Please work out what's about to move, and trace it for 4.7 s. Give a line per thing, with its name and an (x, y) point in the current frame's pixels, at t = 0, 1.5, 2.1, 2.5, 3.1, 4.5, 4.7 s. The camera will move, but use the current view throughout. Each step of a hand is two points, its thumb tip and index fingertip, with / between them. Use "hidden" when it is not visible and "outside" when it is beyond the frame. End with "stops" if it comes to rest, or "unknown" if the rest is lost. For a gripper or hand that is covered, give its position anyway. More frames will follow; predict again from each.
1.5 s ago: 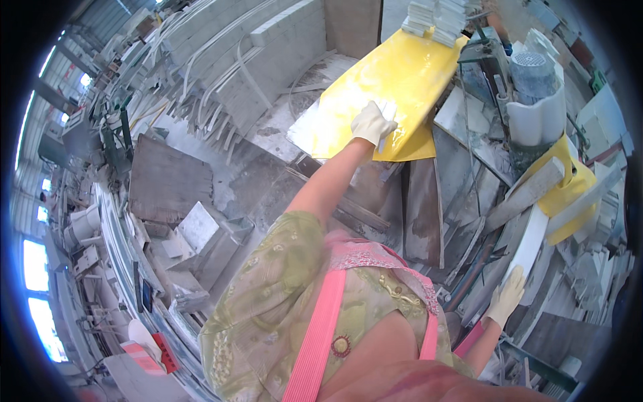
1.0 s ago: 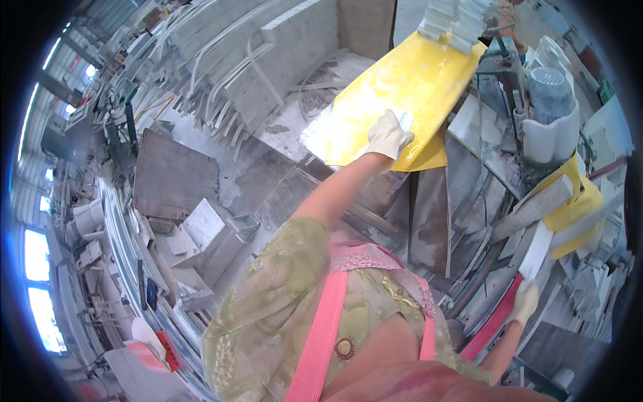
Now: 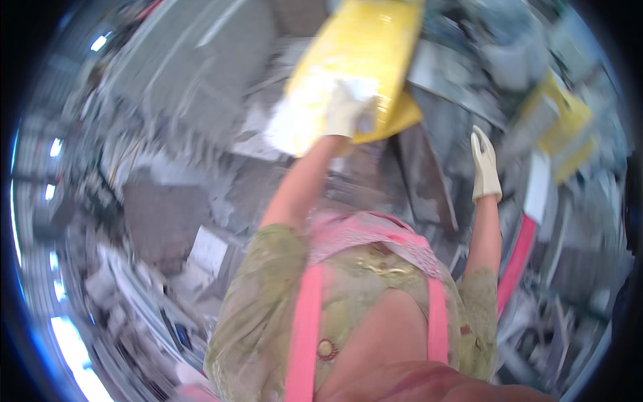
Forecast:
stack of white square tiles: (357, 95) (354, 103) (356, 104) (355, 100) (370, 95) (363, 97) (354, 104)
white square tile: (535, 201) (516, 246) (524, 245) (526, 221) (469, 140) hidden hidden
left hand: (370, 99)/(336, 81) (369, 94)/(338, 79) (371, 93)/(343, 81) (368, 94)/(340, 84) (382, 100)/(341, 84) (374, 107)/(337, 86) (363, 99)/(342, 92)
right hand: (469, 132)/(470, 125) (513, 231)/(528, 215) (520, 249)/(532, 237) (517, 238)/(533, 213) (484, 136)/(478, 133) (355, 127)/(373, 108) (364, 128)/(375, 108)

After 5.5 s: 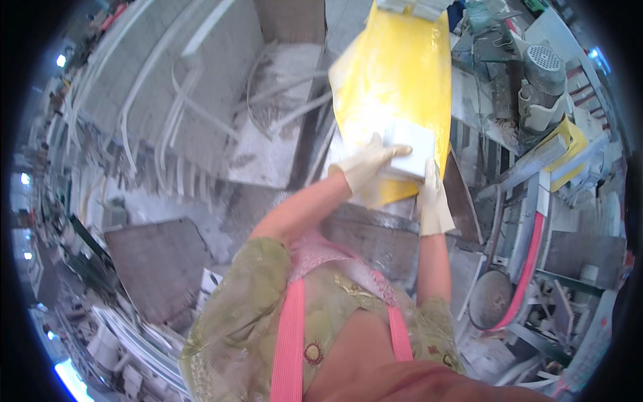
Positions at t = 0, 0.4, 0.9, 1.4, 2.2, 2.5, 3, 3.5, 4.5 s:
stack of white square tiles: (409, 149) (372, 127) outside outside outside outside stops
left hand: (409, 148)/(396, 138) (359, 115)/(366, 116) outside outside outside outside (298, 137)/(300, 145) (365, 203)/(355, 213) (417, 164)/(419, 152)
right hand: (420, 166)/(424, 150) (399, 125)/(394, 111) (376, 99)/(394, 87) (373, 103)/(392, 91) (374, 99)/(392, 88) (374, 97)/(391, 86) (374, 85)/(392, 79) (465, 222)/(472, 214) (499, 279)/(501, 276)

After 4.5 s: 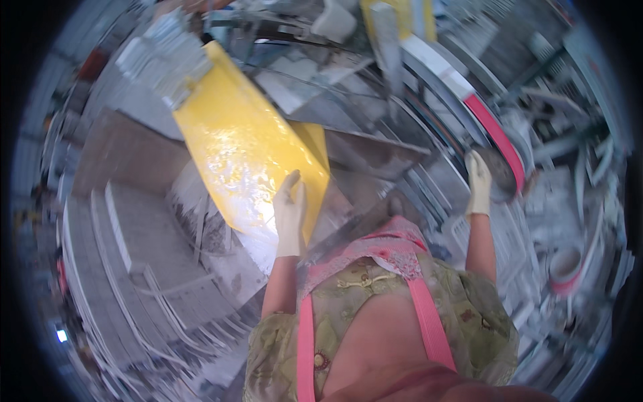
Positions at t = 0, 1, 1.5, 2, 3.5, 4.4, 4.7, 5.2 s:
small stack of white square tiles: (458, 86) (454, 93) (445, 82) (440, 71) (276, 219) (281, 210) (281, 206) (282, 204)
white square tile: hidden hidden hidden hidden (427, 64) (447, 84) (460, 100) (460, 99)
left hand: (301, 185)/(294, 174) (296, 177)/(277, 177) (299, 172)/(282, 175) (307, 164)/(299, 169) (274, 207)/(262, 209) (269, 201)/(259, 208) (267, 197)/(262, 201) (264, 198)/(259, 202)
right hand: (472, 158)/(472, 152) (456, 105)/(452, 82) (444, 89)/(436, 69) (444, 84)/(436, 62) (419, 57)/(418, 51) (415, 68)/(422, 53) (450, 92)/(446, 73) (463, 102)/(458, 88)

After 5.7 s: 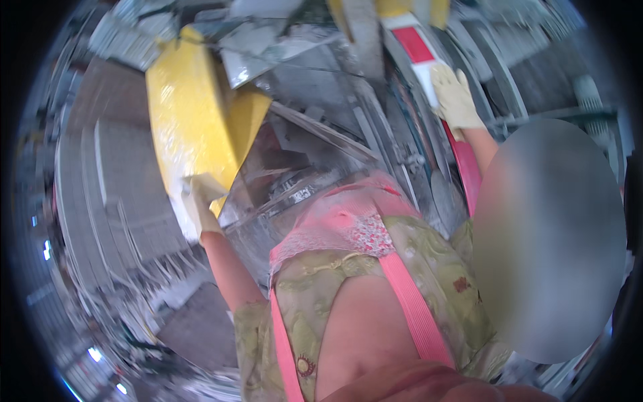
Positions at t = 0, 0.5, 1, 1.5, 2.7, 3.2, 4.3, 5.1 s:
small stack of white square tiles: (205, 189) (203, 165) (192, 169) (199, 173) (208, 175) (200, 178) stops
white square tile: (438, 84) (328, 97) (218, 132) hidden hidden hidden hidden hidden
left hand: (190, 179)/(190, 178) (209, 165)/(210, 166) (203, 164)/(205, 162) (211, 165)/(200, 171) (215, 168)/(204, 172) (211, 172)/(202, 178) (210, 172)/(200, 178) (207, 174)/(197, 181)
right hand: (437, 103)/(434, 69) (402, 61)/(400, 46) (213, 130)/(216, 123) (228, 171)/(220, 160) (400, 102)/(397, 90) (408, 108)/(404, 96) (419, 114)/(416, 103) (428, 121)/(429, 116)

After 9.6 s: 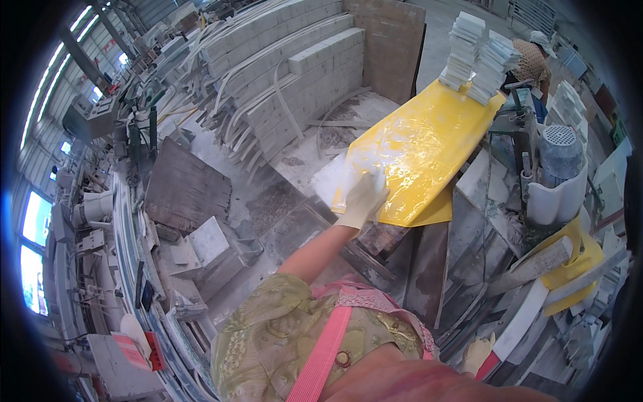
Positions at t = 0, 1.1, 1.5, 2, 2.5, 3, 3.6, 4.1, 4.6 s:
white square tile: (505, 344) (505, 344) (542, 383) (555, 374) (555, 339) (508, 270) (390, 195) hidden hidden
white square tile: hidden hidden hidden hidden hidden (526, 318) (526, 318) (522, 314) (495, 355)
left hand: (389, 189)/(368, 172) (380, 182)/(365, 164) (379, 178)/(365, 160) (376, 178)/(362, 158) (376, 182)/(358, 166) (387, 185)/(365, 176) (388, 185)/(363, 161) (391, 185)/(377, 166) (396, 184)/(374, 162)
right hand: (475, 339)/(474, 342) (468, 340)/(468, 340) (476, 362)/(497, 353) (498, 348)/(514, 341) (498, 335)/(520, 317) (502, 261)/(496, 261) (373, 218)/(391, 188) (529, 284)/(541, 286) (507, 314)/(522, 315)

